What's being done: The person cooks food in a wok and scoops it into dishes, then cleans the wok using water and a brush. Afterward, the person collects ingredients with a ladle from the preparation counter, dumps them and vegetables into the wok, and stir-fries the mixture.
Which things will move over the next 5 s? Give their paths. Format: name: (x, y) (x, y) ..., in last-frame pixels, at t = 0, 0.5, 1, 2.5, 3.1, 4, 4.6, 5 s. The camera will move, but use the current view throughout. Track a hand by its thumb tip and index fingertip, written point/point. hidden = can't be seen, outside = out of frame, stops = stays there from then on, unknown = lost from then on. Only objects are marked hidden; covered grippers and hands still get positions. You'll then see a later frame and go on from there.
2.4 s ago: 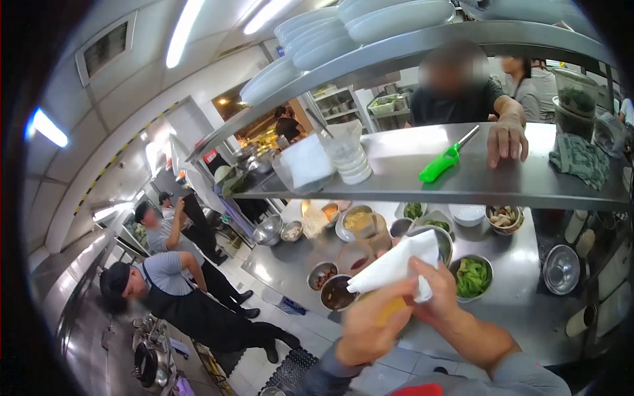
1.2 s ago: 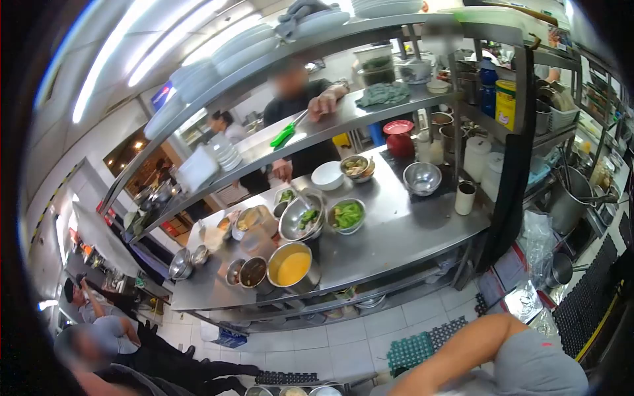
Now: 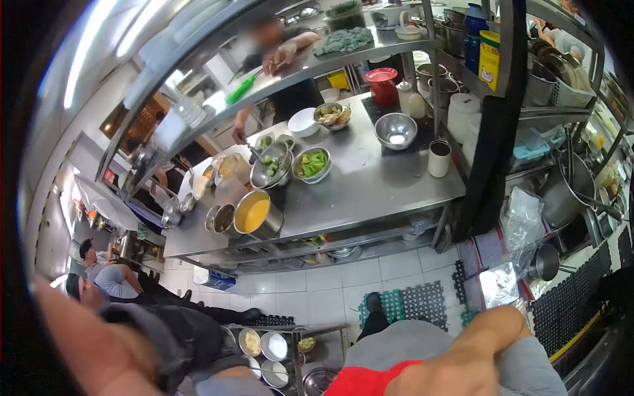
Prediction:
white paper napkin: hidden (391, 312) hidden hidden outside stops
left hand: (129, 300)/(86, 190) (298, 178)/(305, 189) (311, 177)/(316, 176) outside outside outside unknown
right hand: outside (329, 243)/(295, 227) (268, 164)/(260, 182) outside outside outside outside outside

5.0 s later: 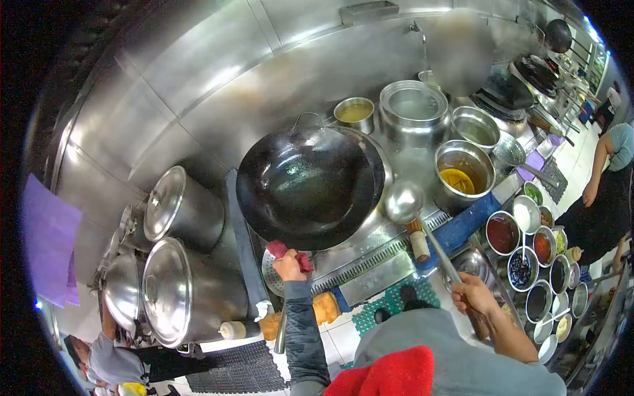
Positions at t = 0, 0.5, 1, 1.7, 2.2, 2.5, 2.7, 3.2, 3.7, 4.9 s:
long steel ladle with wooden handle: (434, 244) (411, 272) (410, 272) (440, 257) (496, 210) (479, 217) (479, 216) (481, 218) (528, 389) hidden
small dark red cloth: (289, 255) (273, 271) (280, 271) (284, 239) (325, 282) (316, 296) (320, 298) hidden hidden hidden
black wok: (309, 187) (306, 196) (313, 190) (318, 182) (330, 170) (330, 170) (330, 170) (330, 170) hidden hidden
left hand: (293, 250)/(291, 253) (284, 270)/(272, 259) (287, 270)/(270, 265) (288, 232)/(287, 232) (334, 275)/(319, 273) (326, 293)/(307, 290) (328, 296)/(312, 293) (354, 289)/(346, 284) (523, 338)/(526, 326) unknown
right hand: (452, 285)/(452, 285) (434, 300)/(430, 300) (433, 297)/(420, 296) (472, 295)/(455, 290) (504, 252)/(499, 244) (477, 270)/(489, 253) (475, 269)/(487, 253) (476, 268)/(483, 255) outside unknown

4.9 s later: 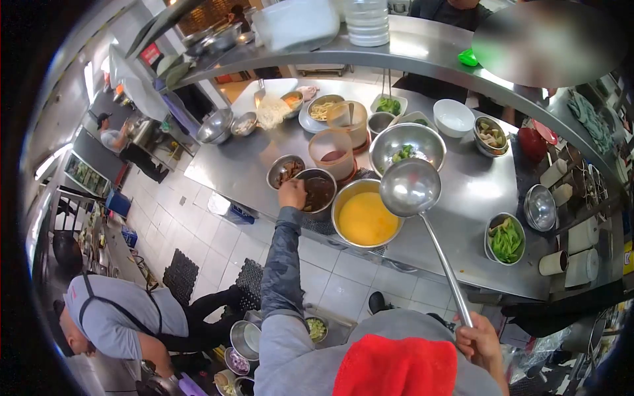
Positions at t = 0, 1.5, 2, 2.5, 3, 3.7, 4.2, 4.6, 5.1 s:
long steel ladle with wooden handle: (439, 252) (408, 216) (376, 217) (379, 223) (372, 217) (397, 229) outside hidden hidden
small metal serving spoon: hidden (299, 195) (296, 166) (295, 158) (320, 179) hidden hidden hidden hidden
left hand: (302, 184)/(302, 186) (281, 178)/(281, 183) (278, 161)/(280, 161) (301, 192)/(303, 184) (320, 199)/(321, 192) (287, 217)/(286, 215) outside outside outside
right hand: (462, 330)/(458, 321) (437, 278)/(433, 270) (406, 260)/(400, 260) (400, 253)/(392, 256) (396, 251)/(388, 253) (430, 272)/(418, 268) outside outside outside

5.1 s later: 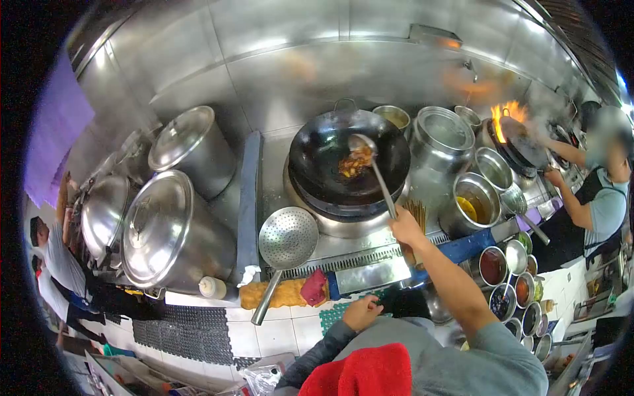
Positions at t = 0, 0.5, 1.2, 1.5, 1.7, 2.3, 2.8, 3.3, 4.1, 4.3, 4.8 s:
long steel ladle with wooden handle: (381, 185) (371, 185) (385, 201) (400, 200) (398, 193) (385, 173) (390, 194) (388, 200) (411, 202) (417, 202) (377, 199)
left hand: (382, 310)/(377, 301) (391, 313)/(388, 307) (428, 321)/(427, 308) (440, 325)/(435, 313) (446, 326)/(441, 314) (385, 325)/(384, 314) (378, 321)/(381, 311) (387, 311)/(381, 309) (420, 296)/(413, 291) (419, 292)/(415, 288) outside
right hand: (391, 218)/(392, 214) (384, 208)/(383, 209) (401, 221)/(396, 218) (411, 228)/(406, 217) (408, 226)/(406, 209) (395, 200)/(393, 186) (400, 225)/(403, 208) (419, 235)/(414, 214) (410, 205)/(399, 187) (443, 215)/(431, 198) (398, 199)/(386, 185)

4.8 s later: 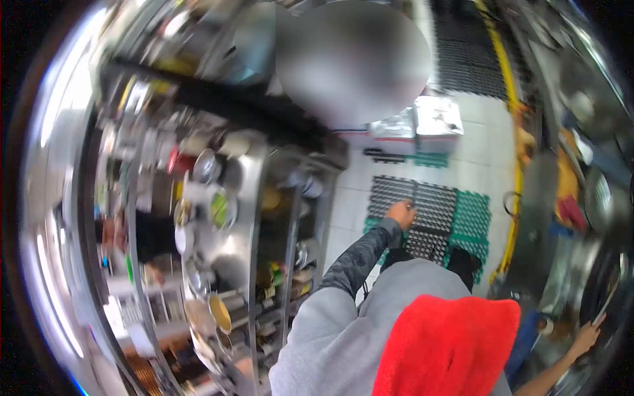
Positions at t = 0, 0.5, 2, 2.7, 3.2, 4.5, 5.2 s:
long steel ladle with wooden handle: (604, 302) hidden (607, 311) (608, 319) (592, 352) hidden hidden
steel bowl for green vegetables: (222, 209) (222, 209) (608, 169) hidden hidden (439, 224) (183, 181)
left hand: (411, 209)/(406, 205) (231, 224)/(226, 227) (613, 154)/(612, 157) unknown
right hand: (591, 322)/(605, 314) (456, 284)/(464, 273) (569, 351)/(572, 334) (591, 325)/(591, 330) (566, 357)/(569, 363) (564, 350)/(567, 349) (521, 291)/(529, 281)

